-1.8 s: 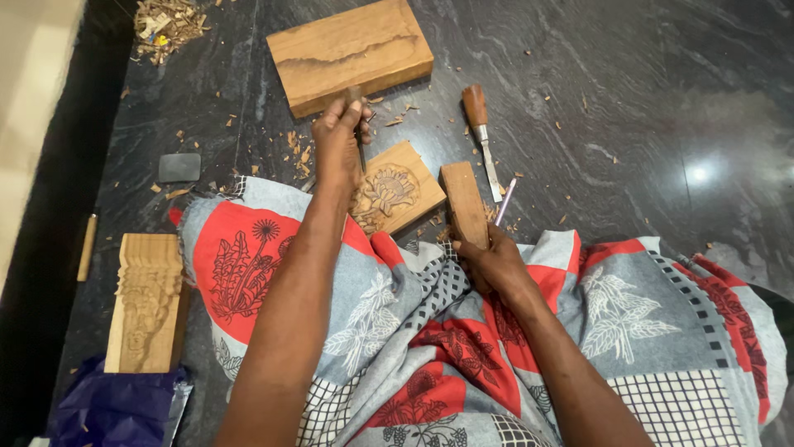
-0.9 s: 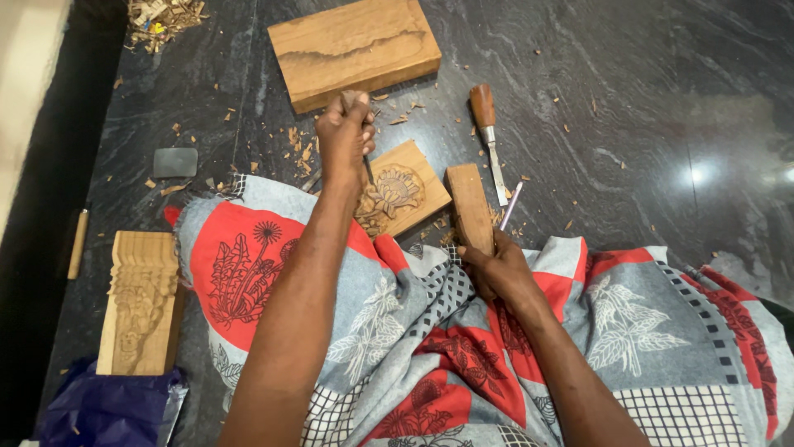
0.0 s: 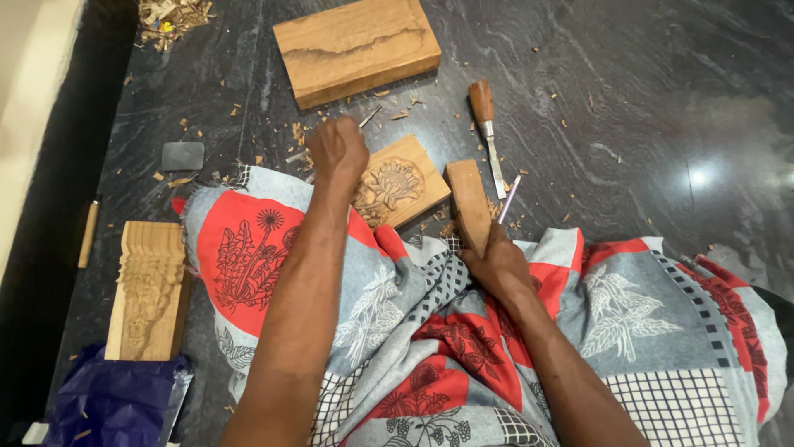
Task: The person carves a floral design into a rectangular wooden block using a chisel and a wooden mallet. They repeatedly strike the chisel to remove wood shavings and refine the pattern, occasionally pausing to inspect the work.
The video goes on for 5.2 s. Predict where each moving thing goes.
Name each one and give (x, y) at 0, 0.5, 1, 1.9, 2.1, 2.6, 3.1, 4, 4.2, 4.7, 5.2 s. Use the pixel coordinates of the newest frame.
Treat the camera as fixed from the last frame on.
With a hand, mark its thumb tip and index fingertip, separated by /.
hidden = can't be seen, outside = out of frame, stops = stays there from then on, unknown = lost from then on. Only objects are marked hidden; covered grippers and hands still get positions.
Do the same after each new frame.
wooden block mallet: (470, 206) (470, 207) (472, 206) (473, 207) (473, 208) (472, 207) (473, 207) (466, 148) (475, 147) (460, 148) (463, 147)
small wooden-handled carving chisel: (333, 142) (359, 119) (373, 130) (370, 135) (364, 139) (364, 139) (374, 142) (368, 149) (372, 151) (384, 155) (367, 148)
left hand: (352, 130)/(355, 134) (361, 103)/(358, 102) (381, 123)/(371, 120) (381, 153)/(379, 151) (374, 150)/(380, 146) (369, 154)/(381, 152) (375, 155)/(384, 153) (380, 161)/(379, 157) (382, 159)/(382, 155) (386, 159)/(392, 154) (381, 154)/(379, 150)
right hand: (464, 253)/(492, 226) (463, 255)/(495, 227) (463, 255)/(494, 230) (462, 255)/(492, 238) (463, 256)/(493, 238) (464, 255)/(494, 237) (463, 249)/(491, 229) (472, 211)/(505, 163) (478, 212)/(510, 162) (466, 215)/(499, 163) (472, 214)/(506, 158)

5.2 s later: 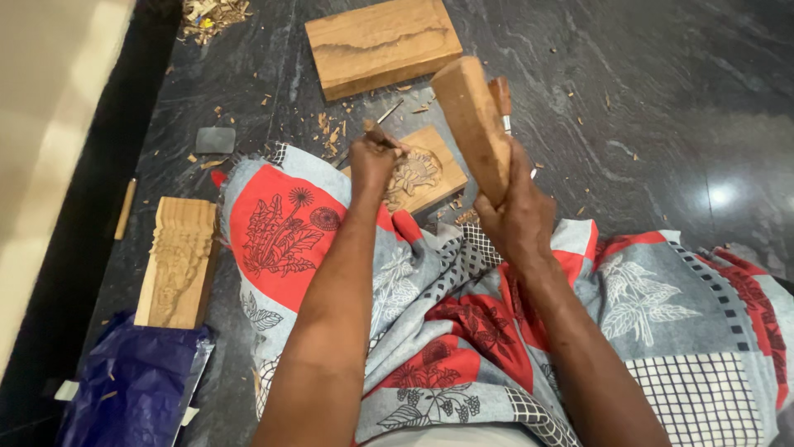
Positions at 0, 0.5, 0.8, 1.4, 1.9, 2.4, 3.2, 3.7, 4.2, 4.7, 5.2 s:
wooden block mallet: (475, 129) (476, 131) (468, 120) (479, 128) (452, 127) (492, 123) (476, 112) (480, 120) (486, 114) (445, 134) (486, 122)
small wooden-handled carving chisel: (385, 140) (393, 141) (405, 147) (390, 139) (412, 149) (394, 137) (406, 147) (391, 144) (398, 145) (416, 154) (392, 146)
left hand: (398, 147)/(396, 143) (401, 152)/(404, 146) (403, 154)/(409, 147) (400, 149)/(401, 144) (409, 155)/(415, 145) (403, 142)/(404, 144) (412, 147)/(413, 149) (406, 143)/(405, 145) (409, 146)/(410, 148) (416, 152)/(419, 149) (404, 149)/(407, 149)
right hand: (483, 193)/(515, 138) (485, 194)/(514, 138) (481, 185)/(513, 125) (492, 193)/(522, 133) (478, 183)/(502, 124) (501, 189)/(534, 126) (497, 181)/(525, 113) (490, 192)/(521, 124) (499, 184)/(531, 118) (484, 187)/(493, 128) (498, 190)/(529, 124)

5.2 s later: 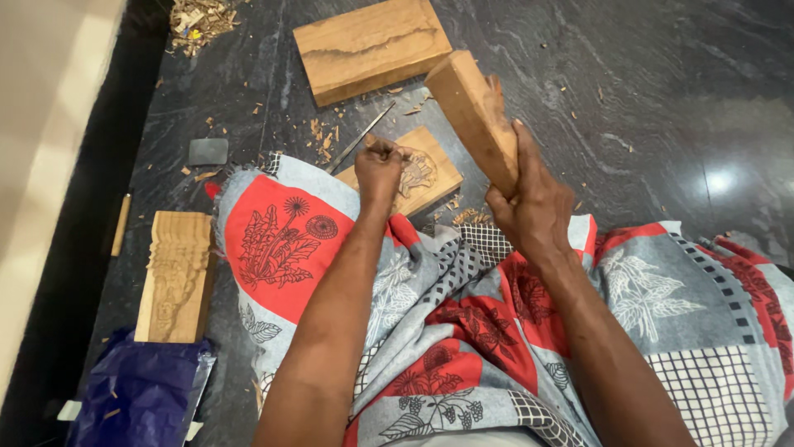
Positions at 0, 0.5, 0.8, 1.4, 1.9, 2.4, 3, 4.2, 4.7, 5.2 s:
wooden block mallet: (476, 122) (466, 115) (423, 145) (488, 113) (486, 114) (483, 113) (461, 118) (420, 137) (482, 108) (467, 92)
small wooden-handled carving chisel: (386, 149) (398, 152) (404, 159) (386, 149) (387, 150) (390, 150) (389, 152) (401, 157) (389, 152) (401, 152)
right hand: (493, 190)/(521, 123) (492, 181)/(514, 113) (475, 192)/(462, 138) (501, 185)/(535, 116) (500, 184)/(531, 116) (500, 181)/(527, 112) (482, 187)/(506, 118) (478, 180)/(459, 124) (500, 179)/(528, 107) (497, 163)/(524, 91)

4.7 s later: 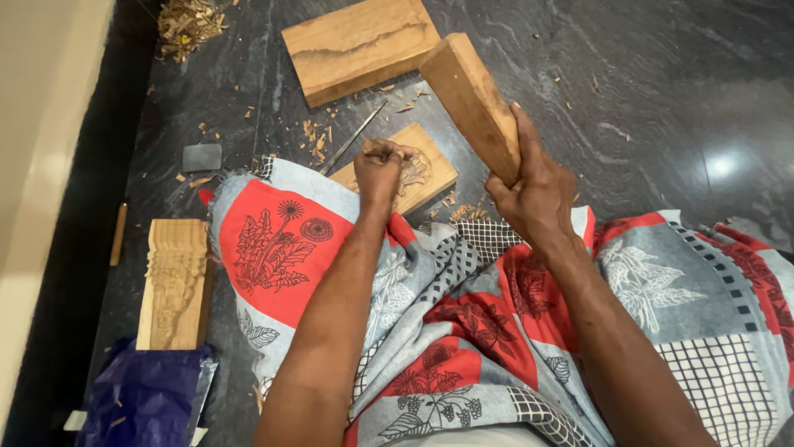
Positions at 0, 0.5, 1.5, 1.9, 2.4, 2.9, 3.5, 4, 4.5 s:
wooden block mallet: (474, 108) (458, 92) (480, 108) (410, 142) (473, 109) (464, 76) (507, 111) (501, 108) (498, 109)
small wooden-handled carving chisel: (383, 153) (395, 153) (392, 152) (401, 161) (390, 150) (400, 148) (388, 143) (396, 145) (396, 145)
right hand: (494, 179)/(519, 106) (490, 163)/(515, 90) (499, 176)/(523, 103) (467, 180)/(444, 121) (496, 178)/(516, 106) (486, 144)/(515, 75) (513, 180)/(542, 118) (509, 178)/(535, 111) (509, 180)/(534, 114)

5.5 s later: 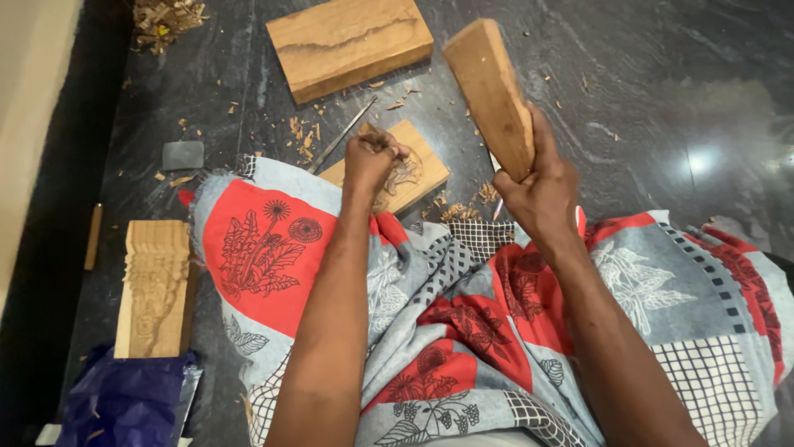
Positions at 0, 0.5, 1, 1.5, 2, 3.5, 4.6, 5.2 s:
wooden block mallet: (491, 99) (489, 83) (485, 98) (495, 98) (425, 122) (477, 101) (418, 124) (494, 100)
small wooden-handled carving chisel: (382, 142) (392, 144) (387, 142) (387, 143) (401, 150) (395, 139) (401, 151) (395, 139)
left hand: (394, 148)/(395, 143) (399, 152)/(404, 150) (401, 147)/(396, 143) (399, 150)/(398, 145) (400, 159)/(411, 163) (407, 150)/(404, 144) (403, 160)/(411, 159) (408, 154)/(409, 145)
right hand: (501, 171)/(533, 101) (502, 160)/(536, 84) (496, 172)/(525, 106) (501, 172)/(534, 105) (486, 162)/(464, 105) (506, 170)/(523, 95) (485, 153)/(457, 103) (511, 173)/(537, 104)

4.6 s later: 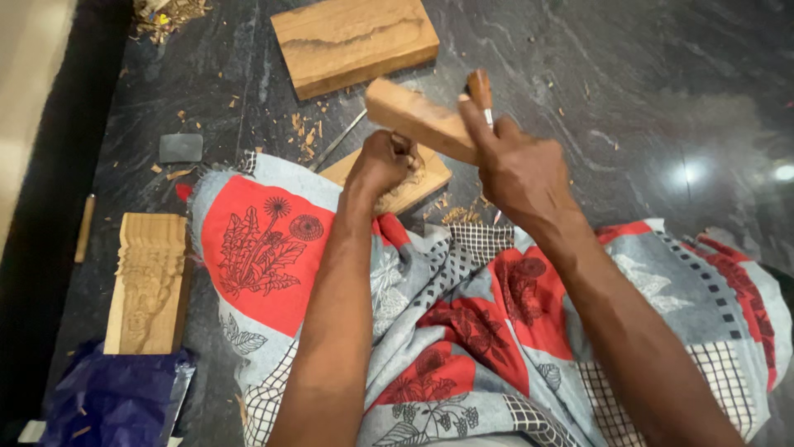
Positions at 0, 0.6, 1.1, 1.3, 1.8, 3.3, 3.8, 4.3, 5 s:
wooden block mallet: (426, 122) (502, 101) (511, 69) (432, 119) (520, 103) (513, 96) (504, 78) (488, 121) (481, 179)
small wooden-handled carving chisel: (404, 149) (399, 136) (407, 142) (407, 147) (397, 135) (401, 134) (409, 140) (398, 140) (343, 99)
left hand: (406, 157)/(414, 157) (411, 152)/(412, 143) (407, 159)/(416, 154) (406, 162)/(414, 156) (411, 154)/(409, 142) (414, 152)/(413, 142) (415, 161)/(419, 151) (403, 167)/(402, 155) (359, 81)/(359, 86)
right hand: (491, 153)/(466, 102) (516, 175)/(546, 107) (514, 146)/(562, 73) (494, 158)/(473, 103) (521, 179)/(550, 118) (512, 171)/(549, 100) (513, 151)/(552, 76) (507, 186)/(528, 121) (473, 222)/(482, 209)

